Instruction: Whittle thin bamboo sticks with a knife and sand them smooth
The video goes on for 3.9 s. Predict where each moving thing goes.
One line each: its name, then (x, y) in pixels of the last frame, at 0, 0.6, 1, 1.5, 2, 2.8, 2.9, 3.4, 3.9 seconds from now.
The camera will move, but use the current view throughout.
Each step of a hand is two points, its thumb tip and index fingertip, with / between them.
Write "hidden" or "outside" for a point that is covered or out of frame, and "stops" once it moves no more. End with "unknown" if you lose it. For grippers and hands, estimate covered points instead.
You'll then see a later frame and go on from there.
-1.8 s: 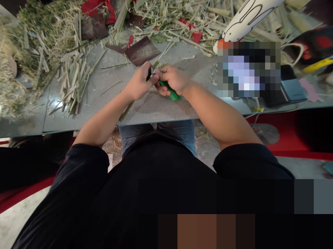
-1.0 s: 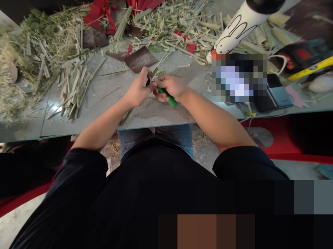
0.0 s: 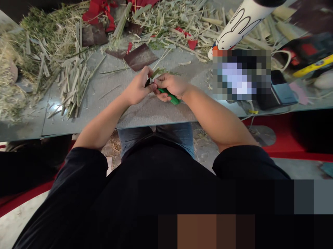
green-handled utility knife: (166, 91) (166, 93) (163, 91) (164, 91) (162, 90) (165, 93) (165, 92) (167, 81) (167, 86)
right hand: (148, 76)/(157, 88) (147, 76)/(158, 87) (147, 71)/(156, 83) (147, 71)/(156, 83) (148, 72)/(156, 84) (145, 78)/(157, 87) (145, 76)/(157, 86) (150, 59)/(159, 72) (150, 63)/(159, 80)

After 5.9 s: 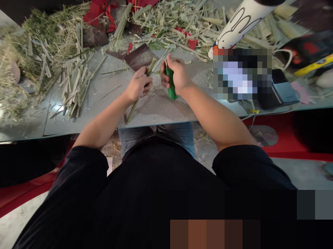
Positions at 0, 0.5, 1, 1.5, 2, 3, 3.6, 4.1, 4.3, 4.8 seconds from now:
green-handled utility knife: (170, 78) (171, 77) (166, 89) (163, 89) (164, 91) (163, 88) (165, 91) (164, 90) (166, 91) (165, 88)
left hand: (157, 73)/(151, 76) (158, 85)/(152, 79) (162, 87)/(151, 82) (160, 75)/(151, 84) (163, 84)/(151, 84) (157, 78)/(149, 83) (159, 83)/(150, 85) (157, 80)/(148, 83) (158, 85)/(149, 85) (154, 82)/(150, 84)
right hand: (164, 50)/(163, 71) (156, 61)/(164, 71) (148, 72)/(159, 86) (147, 69)/(158, 82) (147, 71)/(158, 87) (149, 65)/(158, 83) (147, 73)/(158, 86) (147, 71)/(157, 84) (147, 74)/(160, 86) (147, 70)/(158, 83)

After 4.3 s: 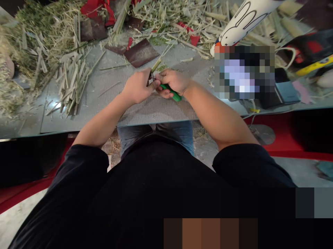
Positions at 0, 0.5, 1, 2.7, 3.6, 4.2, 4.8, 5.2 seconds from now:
green-handled utility knife: (166, 88) (165, 86) (165, 87) (167, 86) (165, 86) (165, 88) (165, 80) (173, 70)
thin bamboo stick: (142, 87) (140, 87) (140, 87) hidden (143, 85) (142, 86) (142, 86) (147, 82)
right hand: (147, 70)/(160, 83) (147, 66)/(158, 80) (146, 70)/(159, 81) (149, 67)/(159, 86) (147, 66)/(157, 83) (146, 68)/(159, 84) (156, 53)/(159, 75) (160, 50)/(166, 62)

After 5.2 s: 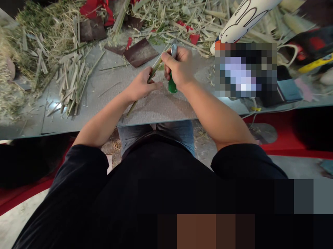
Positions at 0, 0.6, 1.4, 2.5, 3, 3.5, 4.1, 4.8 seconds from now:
green-handled utility knife: (173, 69) (170, 72) (166, 82) (169, 76) (173, 68) (166, 85) (170, 78) (175, 73)
thin bamboo stick: (147, 82) (147, 82) (146, 78) (148, 78) (154, 73) stops
right hand: (159, 50)/(165, 62) (154, 60)/(161, 66) (153, 62)/(159, 81) (159, 50)/(162, 73) (157, 52)/(168, 64) (150, 64)/(159, 85) (157, 55)/(162, 76) (163, 48)/(165, 75)

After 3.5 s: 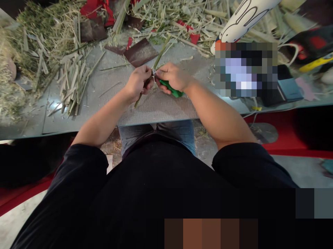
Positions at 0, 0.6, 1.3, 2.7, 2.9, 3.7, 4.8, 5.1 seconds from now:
green-handled utility knife: (166, 84) (171, 78) (176, 73) (173, 76) (175, 74) (177, 74) (175, 78) (179, 71)
right hand: (151, 64)/(160, 84) (158, 54)/(163, 75) (164, 48)/(166, 74) (162, 49)/(166, 73) (161, 50)/(166, 72) (162, 52)/(167, 74) (160, 56)/(167, 75) (166, 48)/(169, 69)

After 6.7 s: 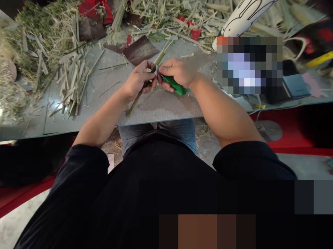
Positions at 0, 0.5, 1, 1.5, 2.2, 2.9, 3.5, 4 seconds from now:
thin bamboo stick: (146, 82) (144, 84) stops
right hand: (155, 61)/(160, 80) (150, 67)/(158, 82) (149, 71)/(158, 82) (149, 71)/(159, 81) (147, 67)/(156, 79) (146, 73)/(158, 84) (147, 70)/(158, 85) (153, 54)/(158, 67)

